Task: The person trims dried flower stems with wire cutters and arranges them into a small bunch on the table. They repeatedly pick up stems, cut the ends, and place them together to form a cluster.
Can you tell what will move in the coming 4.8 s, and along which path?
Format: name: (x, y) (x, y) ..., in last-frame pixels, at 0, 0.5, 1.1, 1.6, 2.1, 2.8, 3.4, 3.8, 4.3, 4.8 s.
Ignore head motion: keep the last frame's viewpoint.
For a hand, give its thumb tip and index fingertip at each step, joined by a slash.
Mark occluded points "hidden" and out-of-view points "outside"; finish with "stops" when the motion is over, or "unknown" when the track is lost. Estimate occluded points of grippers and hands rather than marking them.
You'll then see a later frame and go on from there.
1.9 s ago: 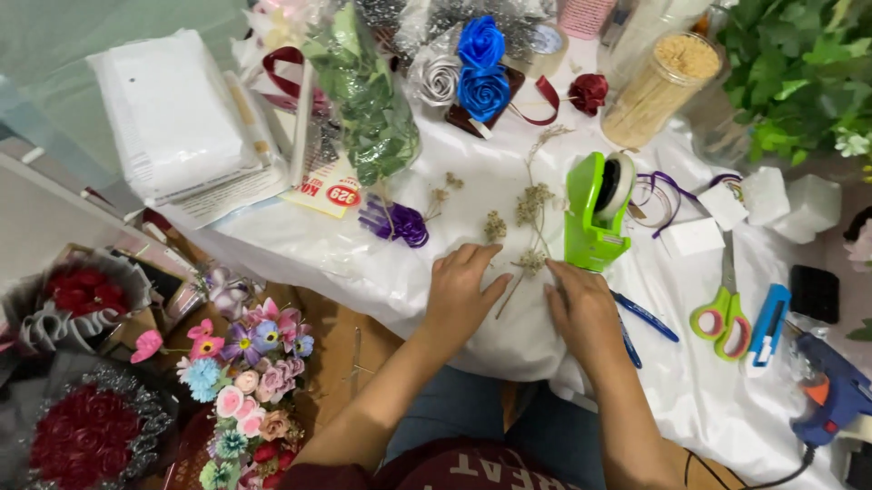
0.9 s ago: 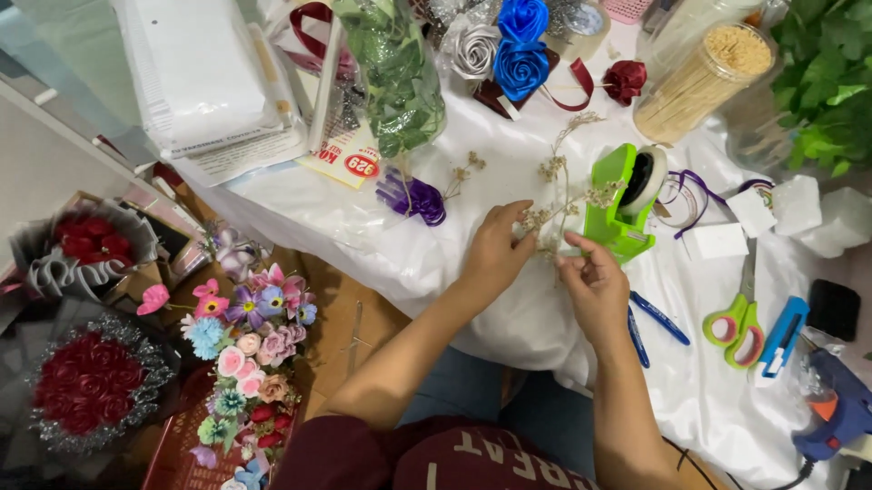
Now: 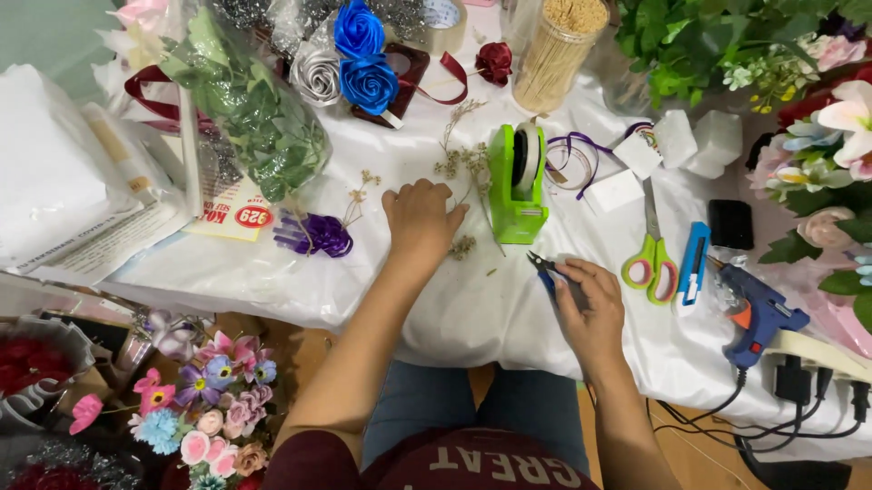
green tape dispenser: (518, 184) (518, 184) (516, 180) (547, 177) (557, 173) stops
long dried flower stem: (486, 211) (486, 211) (486, 211) (486, 211) (455, 180) (497, 191) (510, 217) (510, 221) (522, 234) (586, 218)
curved dried flower stem: (455, 169) (453, 170) (395, 156) (393, 165) (393, 161) (407, 164) (502, 220) (505, 224) (524, 244) (600, 206)
left hand: (460, 208)/(446, 199) (449, 196)/(444, 200) (398, 202)/(408, 202) (394, 211)/(406, 209) (396, 213)/(402, 200) (407, 215)/(414, 202) (485, 259)/(495, 245) (492, 268)/(502, 259) (491, 269)/(496, 254) (404, 233)/(398, 222)
right hand: (559, 279)/(558, 264) (529, 258)/(552, 228) (507, 227)/(535, 199) (535, 218)/(566, 195) (469, 209)/(462, 198) (502, 224)/(511, 190) (495, 244)/(495, 230) (503, 250)/(498, 242) (519, 247)/(517, 242) (570, 231)/(567, 226)

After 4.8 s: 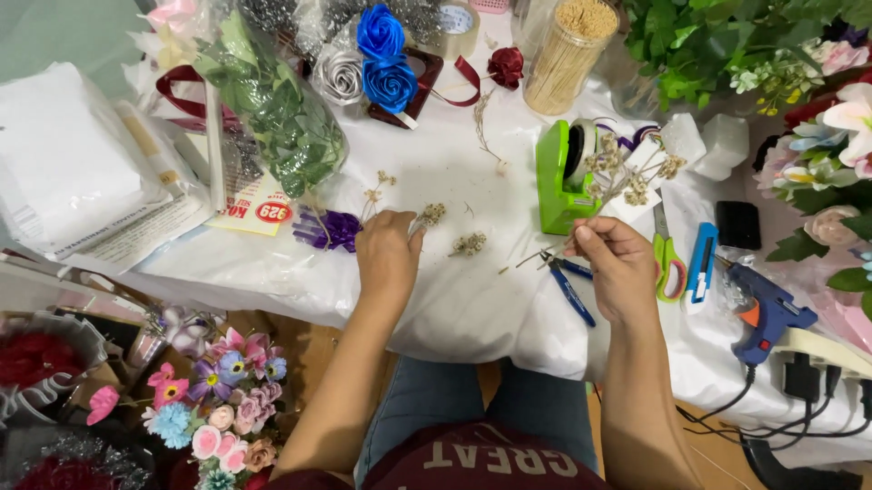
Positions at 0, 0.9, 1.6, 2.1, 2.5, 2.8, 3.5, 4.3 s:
long dried flower stem: (599, 211) (569, 214) (528, 193) (512, 210) (508, 204) (505, 207) (509, 199) (534, 208)
curved dried flower stem: (610, 204) (583, 208) (538, 183) (517, 199) (511, 190) (492, 212) (478, 220) (443, 212)
short dried flower sprig: (431, 215) (479, 207) (502, 219) (464, 189) (469, 187) (460, 181) (442, 177) (435, 156)
left hand: (419, 230)/(413, 219) (483, 227)/(482, 225) (507, 239)/(508, 240) (481, 208)/(479, 213) (482, 211)/(483, 210) (476, 209)/(478, 203) (465, 198)/(465, 195) (432, 171)/(432, 166)
right hand: (581, 228)/(578, 223) (560, 226)/(559, 215) (517, 220)/(518, 212) (505, 229)/(508, 216) (504, 225)/(506, 212) (500, 235)/(504, 222) (509, 227)/(511, 215) (530, 224)/(533, 214)

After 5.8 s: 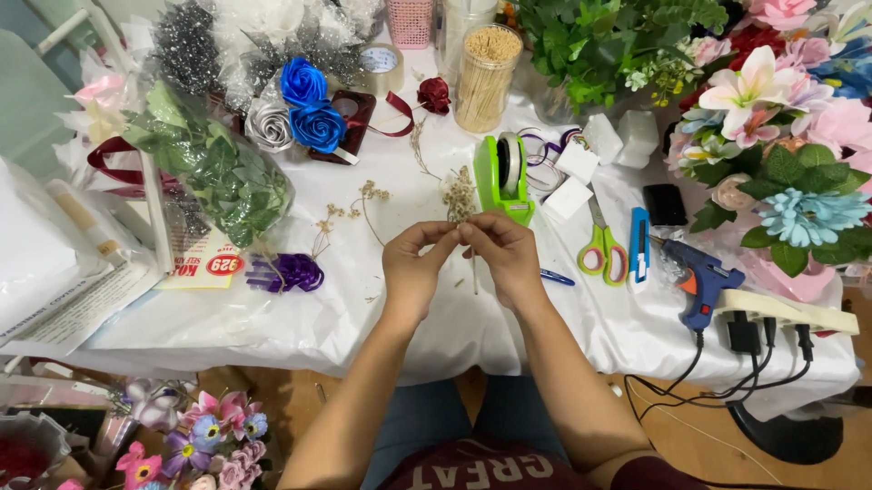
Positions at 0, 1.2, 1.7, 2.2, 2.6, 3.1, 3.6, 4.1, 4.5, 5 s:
long dried flower stem: (467, 225) (467, 227) (465, 214) (473, 200) (464, 205) (466, 210) (470, 223) (465, 231) stops
short dried flower sprig: (458, 201) (467, 214) (449, 211) (453, 210) (448, 215) (415, 205) (426, 192) (437, 190) (444, 198) (436, 204)
left hand: (461, 232)/(456, 224) (457, 235)/(457, 228) (424, 224)/(426, 217) (441, 240)/(446, 226) (447, 236)/(450, 230) (435, 226)/(439, 223) (447, 209)/(448, 206) (455, 210)/(453, 209) (459, 215)/(453, 218) (455, 220)/(452, 227)
right hand: (466, 224)/(463, 223) (464, 235)/(468, 235) (461, 242)/(464, 237) (469, 231)/(470, 228) (459, 238)/(459, 236) (472, 240)/(465, 232) (466, 255)/(476, 232) (467, 258)/(471, 238) (473, 255)/(474, 238) (517, 218)/(520, 209)

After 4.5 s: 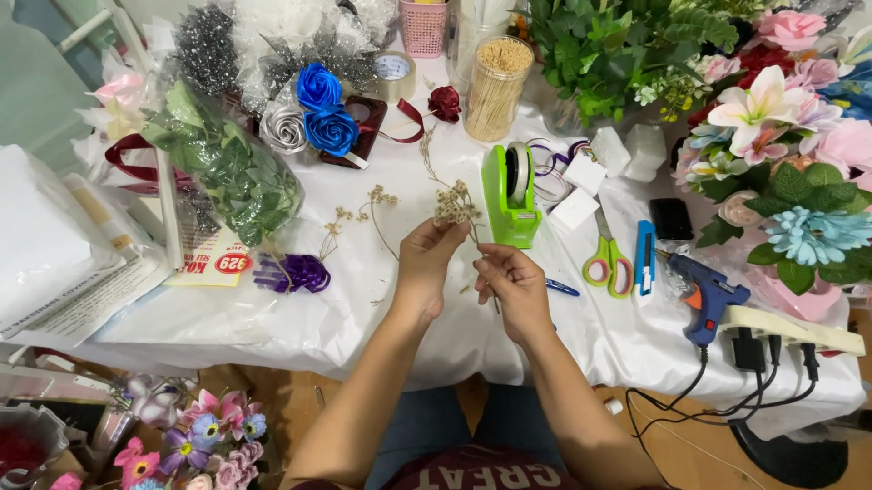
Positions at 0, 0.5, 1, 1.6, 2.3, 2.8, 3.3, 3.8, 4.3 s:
long dried flower stem: (471, 234) (469, 238) (489, 234) (498, 233) (498, 232) (497, 225) (495, 231) (503, 241) (503, 250)
short dried flower sprig: (452, 206) (445, 212) (468, 211) (480, 213) (480, 213) (483, 210) (480, 215) (490, 229) (494, 240)
left hand: (467, 223)/(461, 226) (463, 227)/(460, 235) (491, 217)/(485, 229) (496, 219)/(502, 213) (495, 224)/(492, 228) (502, 220)/(493, 229) (495, 227)/(489, 238) (513, 235)/(503, 249) (510, 246)/(513, 244)
right hand: (479, 263)/(481, 247) (524, 228)/(527, 219) (523, 197)/(525, 209) (527, 202)/(528, 206) (528, 225)/(531, 228) (531, 228)/(534, 230) (538, 242)/(537, 244) (519, 241)/(516, 242) (515, 243)/(515, 245)

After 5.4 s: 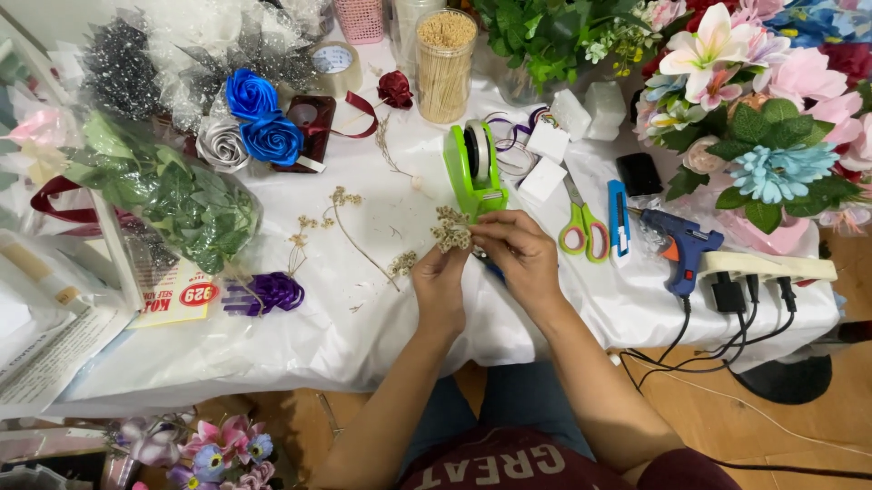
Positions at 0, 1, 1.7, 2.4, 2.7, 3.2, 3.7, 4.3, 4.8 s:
long dried flower stem: (463, 237) (475, 232) (466, 235) (455, 236) (453, 236) (451, 240) (449, 243) stops
short dried flower sprig: (451, 233) (472, 225) (460, 230) (440, 227) (435, 233) (432, 239) (427, 246) (431, 249) (439, 249)
left hand: (467, 238)/(470, 232) (470, 236)/(466, 234) (456, 235)/(458, 229) (453, 240)/(449, 249) (453, 242)/(446, 260) (456, 241)/(446, 264) (453, 244)/(443, 248) (450, 245)/(436, 251) (456, 250)/(446, 248)
right hand: (477, 235)/(474, 225) (479, 231)/(478, 227) (472, 240)/(468, 238) (467, 248)/(472, 217) (464, 250)/(468, 222) (463, 252)/(468, 224) (460, 252)/(463, 229) (462, 251)/(460, 233) (467, 246)/(464, 238)

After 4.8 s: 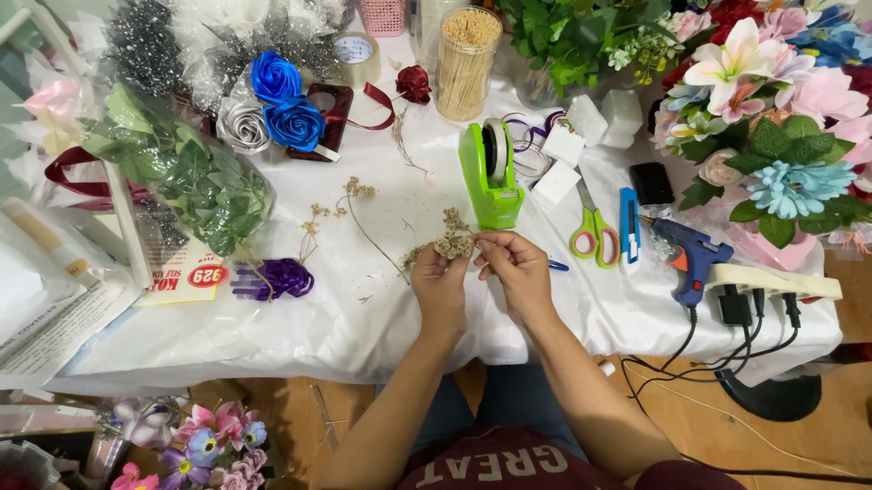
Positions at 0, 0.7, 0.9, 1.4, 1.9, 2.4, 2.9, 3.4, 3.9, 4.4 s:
long dried flower stem: (463, 242) (463, 237) (465, 237) (462, 234) (473, 238) (471, 249) (466, 255) (464, 257) (479, 254) (467, 253)
short dried flower sprig: (454, 244) (445, 237) (446, 236) (442, 231) (454, 223) (455, 232) (453, 239) (453, 242) (464, 237) (458, 233)
left hand: (471, 245)/(461, 243) (472, 237)/(464, 249) (470, 240)/(461, 253) (468, 236)/(458, 241) (477, 243)/(465, 244) (477, 253)/(469, 251) (475, 261)/(467, 262) (476, 263)/(469, 265) (486, 259)/(480, 264) (472, 264)/(473, 257)
right hand: (482, 243)/(479, 234) (481, 252)/(478, 245) (482, 254)/(477, 248) (482, 253)/(481, 244) (485, 252)/(478, 253) (483, 261)/(478, 262) (479, 265)/(473, 267) (479, 269)/(472, 269) (491, 265)/(485, 260) (472, 282)/(472, 263)

